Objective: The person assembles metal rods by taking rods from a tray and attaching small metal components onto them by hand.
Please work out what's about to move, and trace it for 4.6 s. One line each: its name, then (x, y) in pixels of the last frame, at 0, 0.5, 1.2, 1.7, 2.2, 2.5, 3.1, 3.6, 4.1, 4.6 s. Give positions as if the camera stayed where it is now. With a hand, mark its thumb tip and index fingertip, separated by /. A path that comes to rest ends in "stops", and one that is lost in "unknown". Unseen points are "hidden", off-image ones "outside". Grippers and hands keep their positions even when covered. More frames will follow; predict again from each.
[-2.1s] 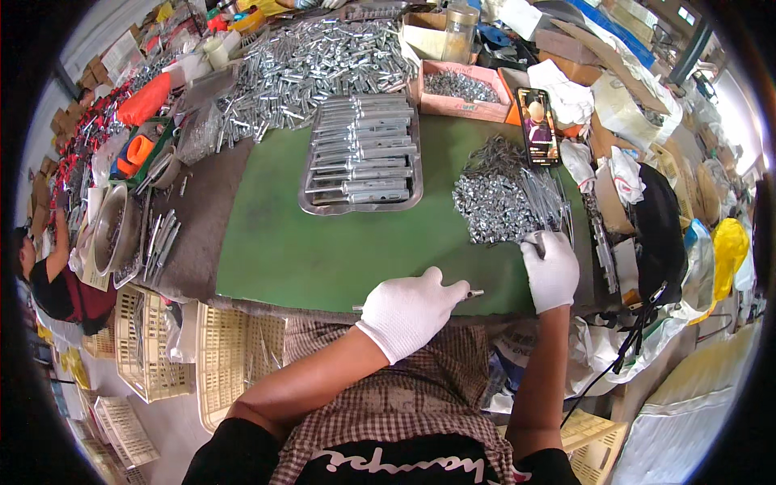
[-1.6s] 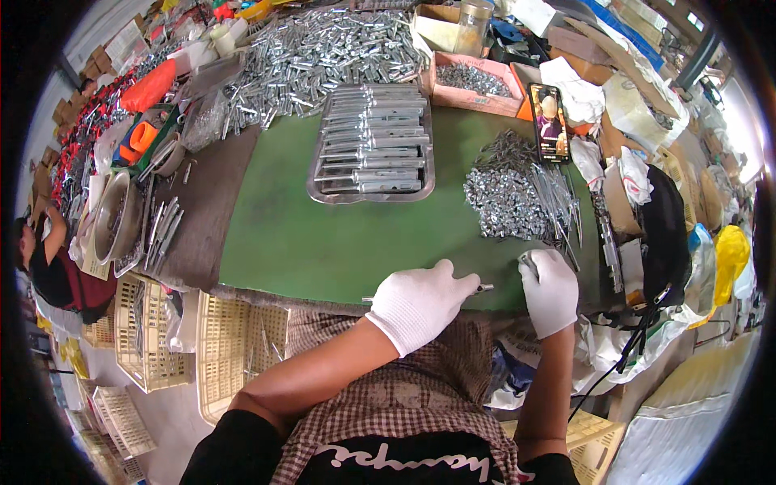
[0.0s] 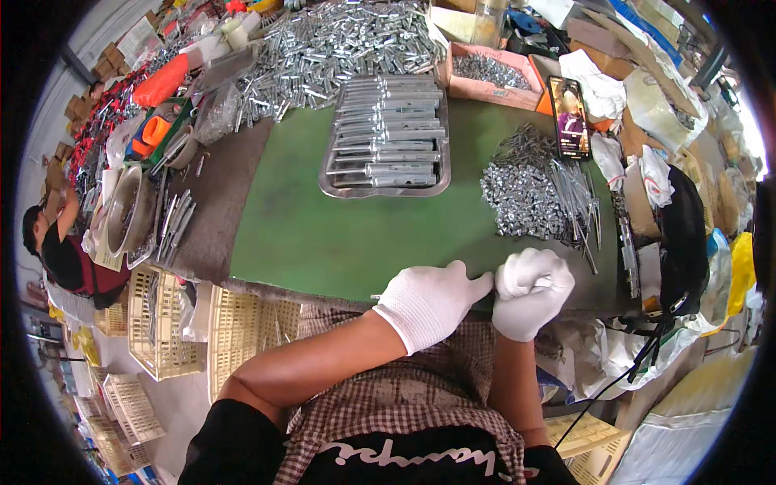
silver metal rod with sleeve: hidden hidden hidden (399, 178) (446, 272) (450, 283) (440, 287) stops
small metal hand tool: (535, 278) (539, 274) (509, 278) (510, 289) (514, 291) (520, 283) (531, 260) (503, 289) (556, 240) (531, 282)
left hand: (463, 295)/(485, 275) (455, 287)/(454, 275) (392, 188)/(388, 164) (408, 199)/(407, 177) (454, 290)/(458, 270) (454, 292)/(477, 281) (457, 288)/(467, 282) (459, 291)/(469, 282) stops
right hand: (552, 260)/(531, 286) (569, 252)/(544, 280) (520, 250)/(498, 244) (524, 256)/(500, 244) (513, 272)/(490, 270) (503, 283)/(496, 290) (519, 261)/(525, 251) (492, 294)/(500, 281) (549, 243)/(554, 234) (517, 283)/(519, 277)

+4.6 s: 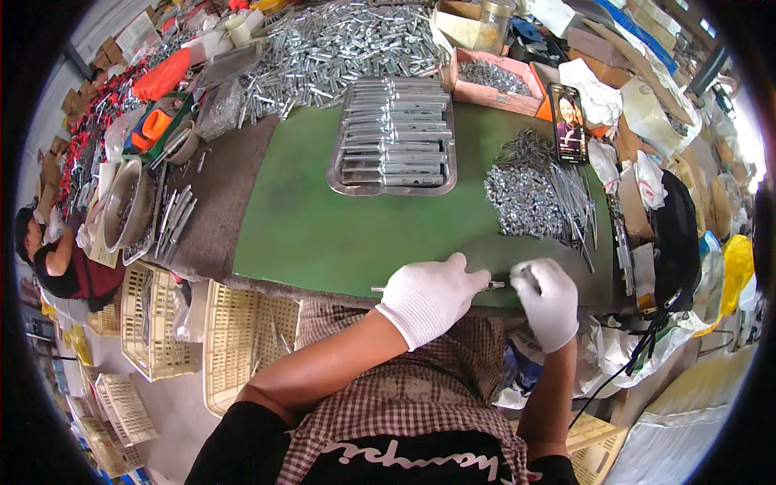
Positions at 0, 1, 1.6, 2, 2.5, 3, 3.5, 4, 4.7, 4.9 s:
silver metal rod with sleeve: (445, 286) (445, 287) (446, 287) (445, 284) (445, 288) (417, 286) hidden hidden hidden hidden
silver metal rod with sleeve: hidden hidden hidden hidden hidden hidden hidden hidden (459, 253) (451, 266)
small metal hand tool: (532, 280) (511, 291) (510, 288) (512, 284) (534, 277) (543, 266) (515, 276) (507, 275) (518, 274) (517, 278)
left hand: (466, 290)/(473, 282) (467, 293)/(478, 279) (467, 293)/(481, 275) (463, 289)/(483, 271) (462, 293)/(480, 274) (439, 289)/(433, 283) (336, 247)/(340, 230) (420, 144)/(413, 131) (470, 273)/(476, 256) (468, 288)/(472, 268)
right hand: (519, 281)/(520, 275) (501, 290)/(506, 287) (500, 289)/(510, 290) (500, 287)/(509, 285) (561, 249)/(533, 279) (566, 244)/(543, 270) (530, 247)/(509, 237) (513, 249)/(492, 245) (518, 258)/(496, 250) (514, 264)/(490, 261)

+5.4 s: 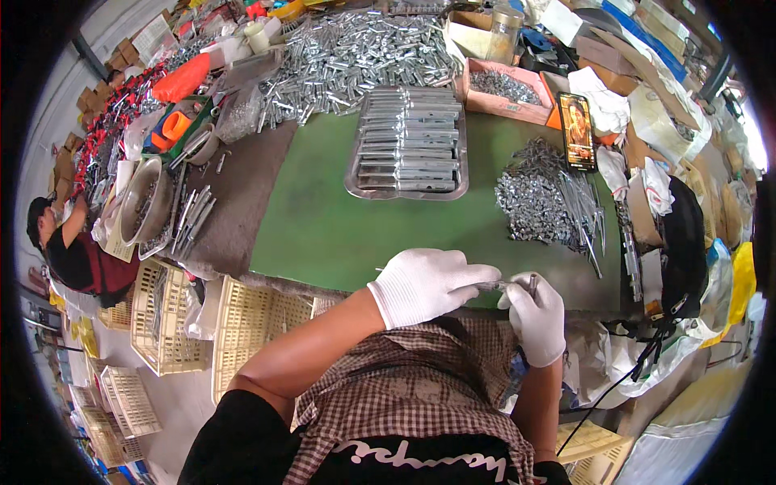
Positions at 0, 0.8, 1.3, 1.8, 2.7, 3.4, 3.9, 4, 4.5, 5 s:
small metal hand tool: (532, 286) (542, 204) (538, 201) (540, 279) (558, 265) (520, 293) (558, 268) (550, 271) (549, 276) (523, 280)
left hand: (471, 293)/(486, 279) (471, 295)/(483, 287) (474, 293)/(482, 287) (477, 294)/(486, 286) (475, 295)/(487, 287) (476, 299)/(491, 283) (474, 296)/(495, 279) (474, 299)/(494, 280) (483, 286)/(481, 283) (288, 306)/(285, 293)
right hand: (512, 287)/(507, 287) (537, 206)/(535, 200) (534, 204)/(536, 197) (523, 276)/(523, 266) (547, 262)/(551, 256) (507, 295)/(516, 293) (585, 244)/(556, 269) (576, 249)/(548, 274) (574, 255)/(547, 287) (537, 252)/(518, 238)

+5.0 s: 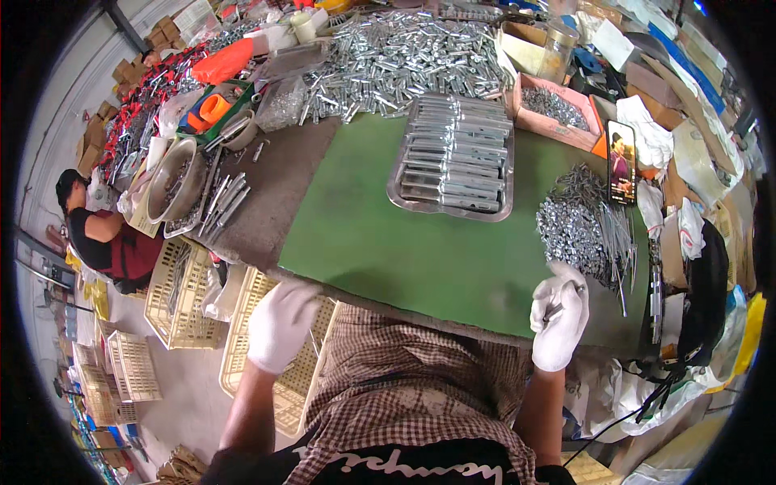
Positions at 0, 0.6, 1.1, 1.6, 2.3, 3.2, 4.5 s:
silver metal rod with sleeve: hidden hidden (461, 111) (469, 144) (502, 285) (489, 283) (487, 302)
small metal hand tool: (553, 310) (557, 294) (551, 275) (544, 180) (552, 294) (554, 298) (562, 317)
left hand: (315, 305)/(314, 291) (473, 139)/(476, 123) (469, 133)/(468, 123) (472, 147)/(473, 138) (492, 278)/(497, 281) (494, 296)/(492, 283) (494, 311)/(496, 300)
right hand: (571, 284)/(554, 267) (548, 287)/(534, 280) (543, 270)/(528, 265) (522, 173)/(533, 156) (532, 286)/(528, 281) (544, 292)/(530, 290) (532, 313)/(537, 308)

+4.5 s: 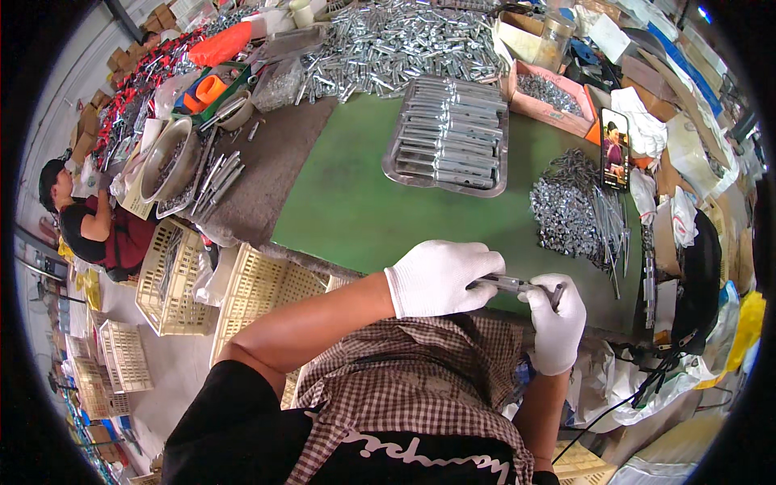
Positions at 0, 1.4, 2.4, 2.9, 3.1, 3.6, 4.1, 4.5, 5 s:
small metal hand tool: (557, 296) (560, 293) (583, 240) (549, 305) (545, 307) (586, 271) (584, 293) (551, 307) (546, 305)
left hand: (488, 287)/(490, 276) (493, 286)/(515, 275) (497, 294)/(516, 284) (503, 295)/(520, 285) (502, 298)/(517, 287) (502, 295)/(514, 287) (502, 296)/(515, 287) stops
right hand: (526, 291)/(531, 286) (533, 290)/(537, 284) (578, 242)/(585, 235) (534, 298)/(538, 288) (536, 298)/(541, 288) (576, 268)/(581, 264) (571, 285)/(575, 281) (538, 300)/(542, 292) (532, 301)/(537, 297)

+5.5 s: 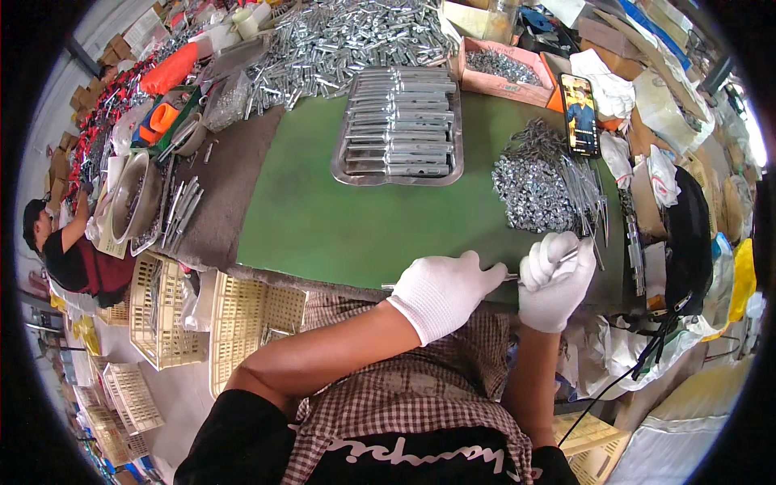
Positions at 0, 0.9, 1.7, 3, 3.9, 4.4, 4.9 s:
small metal hand tool: (561, 261) (540, 267) (520, 269) (536, 274) (536, 254) (516, 289) (562, 243)
left hand: (475, 284)/(494, 269) (369, 311)/(363, 295) (430, 125)/(422, 110) (472, 277)/(489, 269) (474, 286)/(484, 279) stops
right hand: (578, 236)/(552, 260) (556, 239)/(541, 238) (530, 242)/(510, 240) (517, 268)/(509, 277) (524, 254)/(523, 247) (509, 283)/(512, 278) (550, 239)/(555, 233)

